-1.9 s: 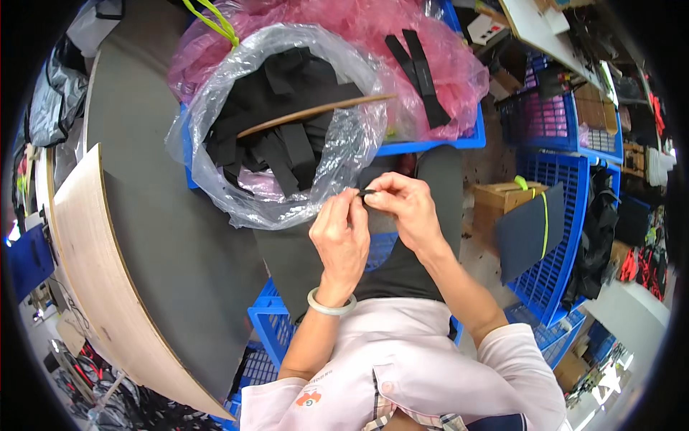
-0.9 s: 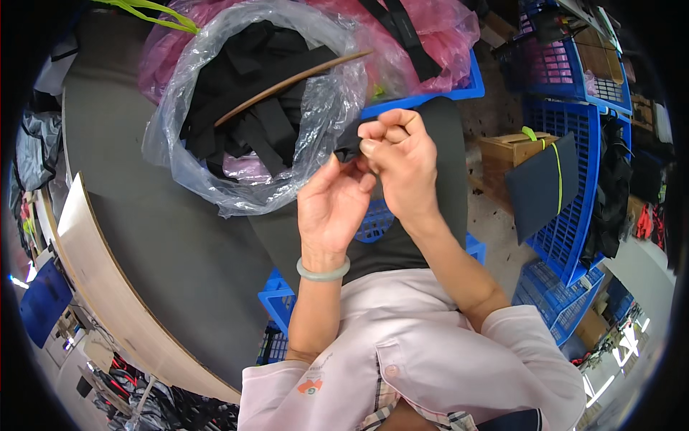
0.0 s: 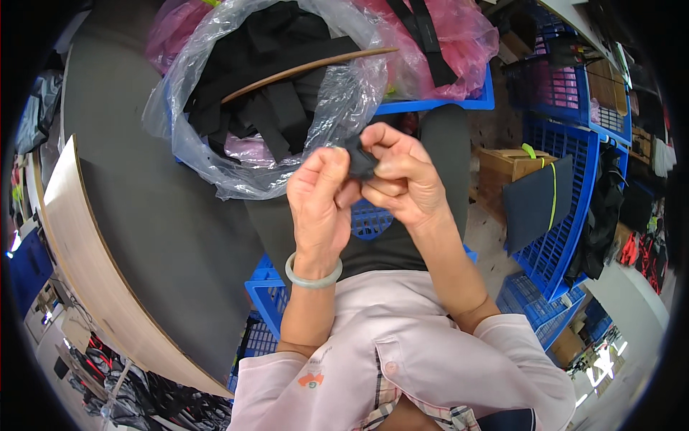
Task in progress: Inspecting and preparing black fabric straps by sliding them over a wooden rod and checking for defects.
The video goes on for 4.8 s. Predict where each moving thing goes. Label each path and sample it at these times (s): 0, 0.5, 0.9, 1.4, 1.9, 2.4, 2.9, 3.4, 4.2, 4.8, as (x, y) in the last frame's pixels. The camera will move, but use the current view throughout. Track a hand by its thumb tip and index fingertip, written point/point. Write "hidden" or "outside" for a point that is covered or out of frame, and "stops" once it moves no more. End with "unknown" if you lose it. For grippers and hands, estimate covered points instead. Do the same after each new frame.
short black fabric sleeve: (360, 159) (348, 144) (349, 146) (354, 143) (352, 132) (347, 135) (328, 178) (314, 167) (284, 153) (302, 158)
left hand: (341, 153)/(351, 167) (324, 133)/(334, 145) (335, 157)/(341, 138) (337, 153)/(343, 145) (326, 160)/(336, 131) (307, 150)/(320, 124) (309, 136)/(317, 111) (268, 133)/(292, 162) (265, 133)/(307, 138) (300, 125)/(305, 156)
right hand: (384, 166)/(368, 138) (376, 142)/(361, 117) (368, 149)/(369, 130) (364, 155)/(404, 142) (377, 128)/(389, 113) (384, 137)/(380, 134) (344, 189)/(343, 183) (313, 181)/(318, 205) (313, 155)/(296, 177) (317, 181)/(314, 171)

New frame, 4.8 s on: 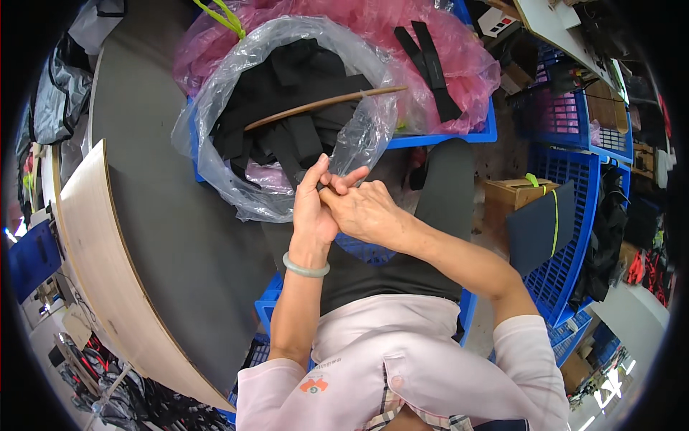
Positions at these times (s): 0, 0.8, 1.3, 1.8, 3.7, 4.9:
wooden rod: (323, 102) (323, 102) (323, 102) (317, 106) (265, 131) (311, 181)
short black fabric sleeve: (321, 185) (302, 174) (297, 178) (254, 154) (252, 168) (240, 150)
left hand: (320, 155)/(324, 184) (293, 139)/(305, 171) (278, 135)/(289, 167) (228, 135)/(249, 146) (257, 172)/(289, 202) (228, 149)/(262, 146)
right hand: (334, 207)/(331, 198) (329, 198)/(305, 175) (326, 200)/(310, 184) (358, 95)/(363, 91) (329, 210)/(329, 202) (374, 232)/(370, 237)

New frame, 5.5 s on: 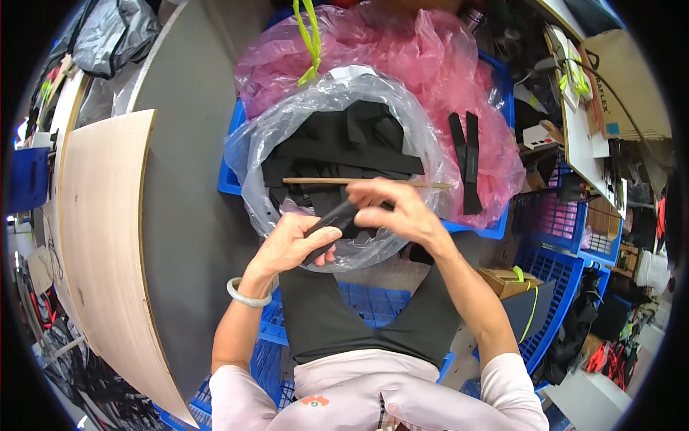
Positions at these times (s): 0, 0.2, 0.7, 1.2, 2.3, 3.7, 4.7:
short black fabric sleeve: (332, 226) (348, 211) (310, 197) (310, 225) (389, 269) (374, 235) (433, 288)
long black fabric strap: hidden hidden hidden (459, 181) (508, 322) (400, 277) (435, 294)
left hand: (339, 231)/(334, 247) (343, 221)/(339, 223) (309, 182)/(337, 176) (333, 218)/(350, 208) (397, 241)/(402, 257) (409, 229)/(412, 220) (437, 305)/(450, 318)
right hand: (362, 217)/(354, 195) (368, 207)/(379, 208) (380, 140)/(355, 129) (499, 216)/(499, 210) (492, 332)/(500, 332) (392, 277)/(399, 252) (443, 214)/(449, 238)

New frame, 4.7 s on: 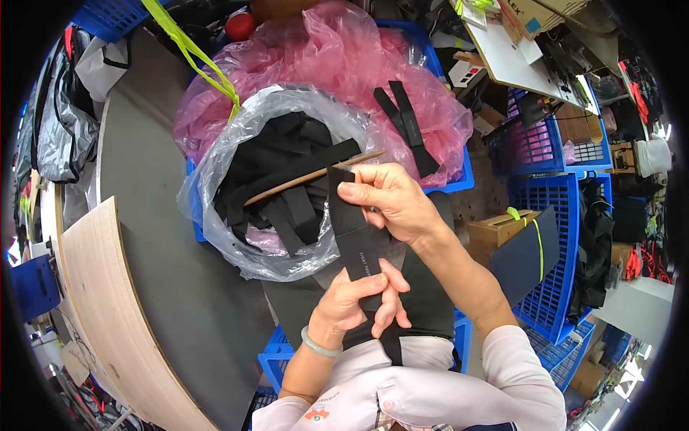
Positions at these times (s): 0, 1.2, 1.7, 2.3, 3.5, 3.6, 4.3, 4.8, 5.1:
short black fabric sleeve: (361, 262) (376, 275) (392, 281) (400, 243) (408, 129) stops
long black fabric strap: (363, 267) (400, 276) (395, 263) (400, 238) (408, 133) stops
short black fabric sleeve: hidden hidden hidden hidden hidden hidden (345, 223) (357, 261) (364, 240)
left hand: (380, 277)/(403, 286) (392, 263)/(381, 252) (415, 266)/(426, 283) (414, 243)/(424, 250) (299, 203)/(300, 196) (301, 199)/(302, 192) (326, 234)/(333, 226) (326, 261)/(315, 245) (386, 270)/(368, 246)
right hand: (342, 190)/(365, 209) (393, 278)/(401, 265) (401, 257)/(404, 254) (404, 213)/(424, 218) (360, 111)/(365, 111) (337, 127)/(342, 124) (380, 199)/(370, 205) (397, 256)/(383, 233) (389, 256)/(386, 245)

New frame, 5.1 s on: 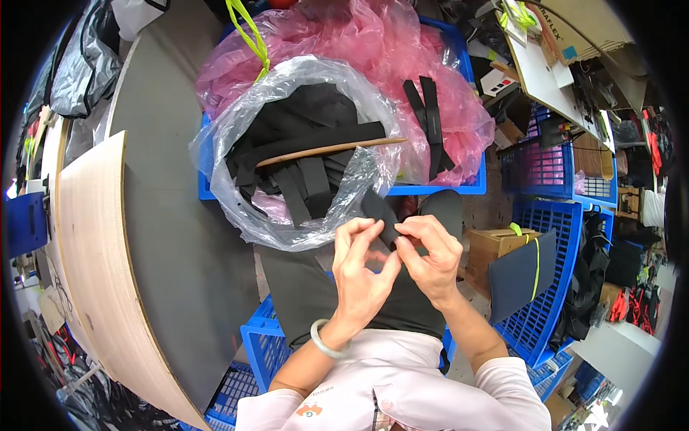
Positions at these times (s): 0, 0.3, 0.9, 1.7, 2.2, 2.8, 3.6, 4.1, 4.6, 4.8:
short black fabric sleeve: (380, 218) (379, 217) (367, 214) (385, 202) (368, 210) (370, 219) (363, 222) (379, 200) (378, 211) (375, 216)
left hand: (397, 252)/(383, 224) (377, 240)/(376, 238) (367, 235)/(369, 235) (371, 208)/(383, 205) (382, 221)/(379, 229) (360, 220)/(361, 229) (352, 224)/(354, 216) (356, 217)/(363, 205) (355, 226)/(364, 206) (348, 224)/(361, 207)
right hand: (402, 238)/(403, 226) (396, 237)/(398, 229) (381, 241)/(382, 239) (397, 212)/(411, 198) (395, 221)/(405, 200) (385, 234)/(383, 202) (374, 229)/(381, 215) (405, 211)/(413, 197) (404, 209)/(403, 205) (399, 217)/(391, 209)

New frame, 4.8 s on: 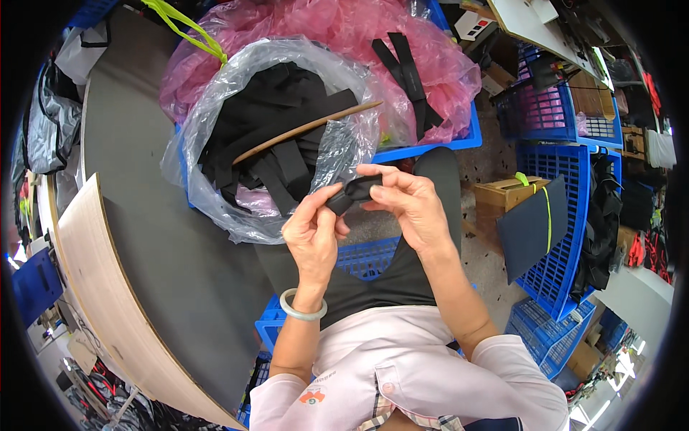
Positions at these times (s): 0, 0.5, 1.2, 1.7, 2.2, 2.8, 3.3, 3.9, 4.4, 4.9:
wooden rod: (306, 127) (306, 127) (306, 127) (306, 127) (306, 127) (288, 154) (306, 212) (278, 215) (221, 196) (264, 184)
short black fabric sleeve: (354, 194) (339, 225) (321, 221) (311, 226) (295, 195) (222, 204) (213, 206) (222, 163) (208, 205) (243, 178)
left hand: (327, 207)/(337, 188) (295, 188)/(329, 171) (306, 192)/(327, 212) (287, 192)/(303, 211) (306, 176)/(312, 207) (200, 190)/(218, 194) (197, 192)/(219, 200) (256, 186)/(287, 189) (216, 210)/(273, 224) (230, 182)/(239, 185)
right hand: (380, 191)/(370, 184) (345, 240)/(348, 242) (332, 226)/(332, 228) (353, 250)/(328, 230) (330, 226)/(319, 210) (351, 147)/(356, 139) (382, 225)/(388, 218) (342, 255)/(345, 259) (327, 237)/(331, 241) (344, 238)/(343, 252)

